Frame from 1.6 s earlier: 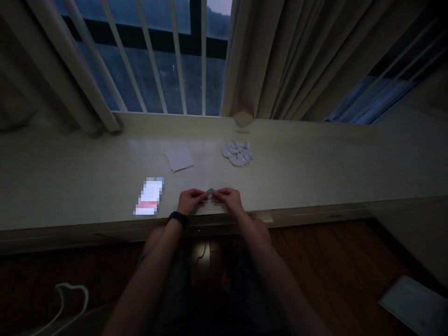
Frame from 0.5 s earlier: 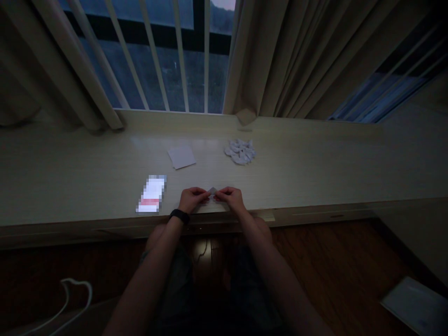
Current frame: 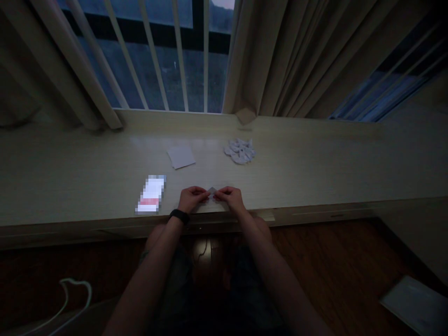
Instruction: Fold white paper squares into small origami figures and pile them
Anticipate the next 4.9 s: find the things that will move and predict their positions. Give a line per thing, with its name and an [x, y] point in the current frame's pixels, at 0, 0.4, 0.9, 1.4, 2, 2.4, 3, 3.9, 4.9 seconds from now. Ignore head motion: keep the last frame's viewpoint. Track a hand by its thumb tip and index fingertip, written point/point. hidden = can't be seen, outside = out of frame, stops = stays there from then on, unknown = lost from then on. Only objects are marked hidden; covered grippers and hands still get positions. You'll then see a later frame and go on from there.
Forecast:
right hand: [216, 193]/[217, 194] [216, 192]/[217, 193] [216, 192]/[218, 192] [213, 193]/[220, 189] [214, 194]/[220, 189] [214, 194]/[219, 191] [211, 201]/[216, 193] [210, 196]/[212, 199] [212, 196]/[214, 201]

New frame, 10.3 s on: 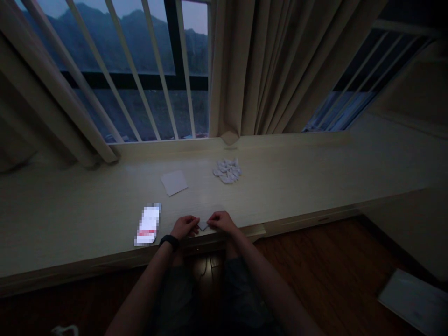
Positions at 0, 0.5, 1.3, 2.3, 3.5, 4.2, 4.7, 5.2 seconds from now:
left hand: [201, 219]/[199, 223] [200, 218]/[197, 219] [204, 223]/[201, 214] [206, 229]/[204, 221] [202, 223]/[204, 217] [204, 223]/[205, 220] [206, 226]/[205, 222] [207, 229]/[204, 224]
right hand: [207, 222]/[209, 223] [207, 216]/[207, 213] [204, 220]/[203, 212] [204, 224]/[199, 222] [208, 221]/[204, 216] [210, 223]/[208, 220] [208, 224]/[210, 217] [207, 222]/[210, 225]

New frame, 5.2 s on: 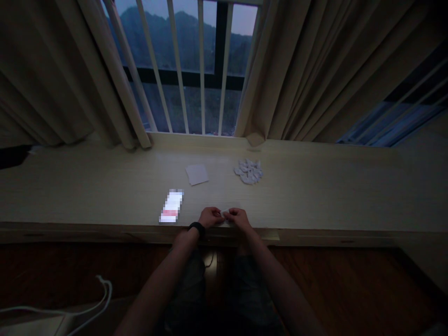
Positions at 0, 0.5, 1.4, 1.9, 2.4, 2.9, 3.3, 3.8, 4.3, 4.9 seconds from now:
left hand: [224, 220]/[221, 215] [225, 215]/[222, 217] [225, 213]/[223, 217] [226, 215]/[223, 220] [224, 212]/[222, 215] stops
right hand: [225, 214]/[227, 217] [225, 210]/[226, 212] [226, 211]/[227, 214] [226, 211]/[228, 215] [227, 210]/[227, 214] [223, 216]/[226, 217] [222, 219]/[226, 217] [221, 217]/[223, 210] [224, 215]/[223, 209] [224, 213]/[226, 216]

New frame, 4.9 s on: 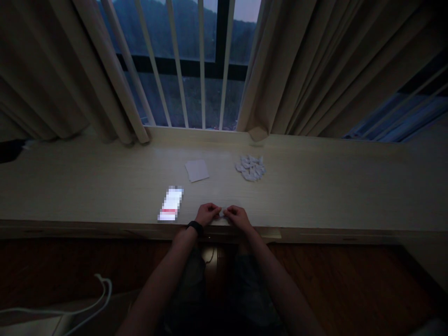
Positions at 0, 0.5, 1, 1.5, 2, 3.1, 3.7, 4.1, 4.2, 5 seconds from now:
left hand: [222, 209]/[220, 212] [223, 211]/[221, 214] [225, 213]/[222, 215] [225, 218]/[221, 221] [225, 213]/[222, 218] [221, 210]/[221, 211] [222, 210]/[220, 211] [221, 209]/[221, 209] [221, 210]/[221, 209] [219, 214]/[221, 211]

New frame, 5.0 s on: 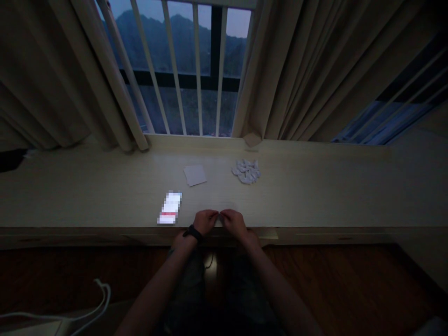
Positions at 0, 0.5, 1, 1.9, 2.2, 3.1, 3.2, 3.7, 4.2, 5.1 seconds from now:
left hand: [217, 215]/[219, 213] [214, 213]/[213, 212] [218, 216]/[215, 214] [202, 204]/[194, 201] [190, 201]/[181, 200] [214, 213]/[218, 209] [213, 213]/[217, 210] [215, 214]/[216, 211] [218, 219]/[216, 217] [219, 218]/[215, 215]

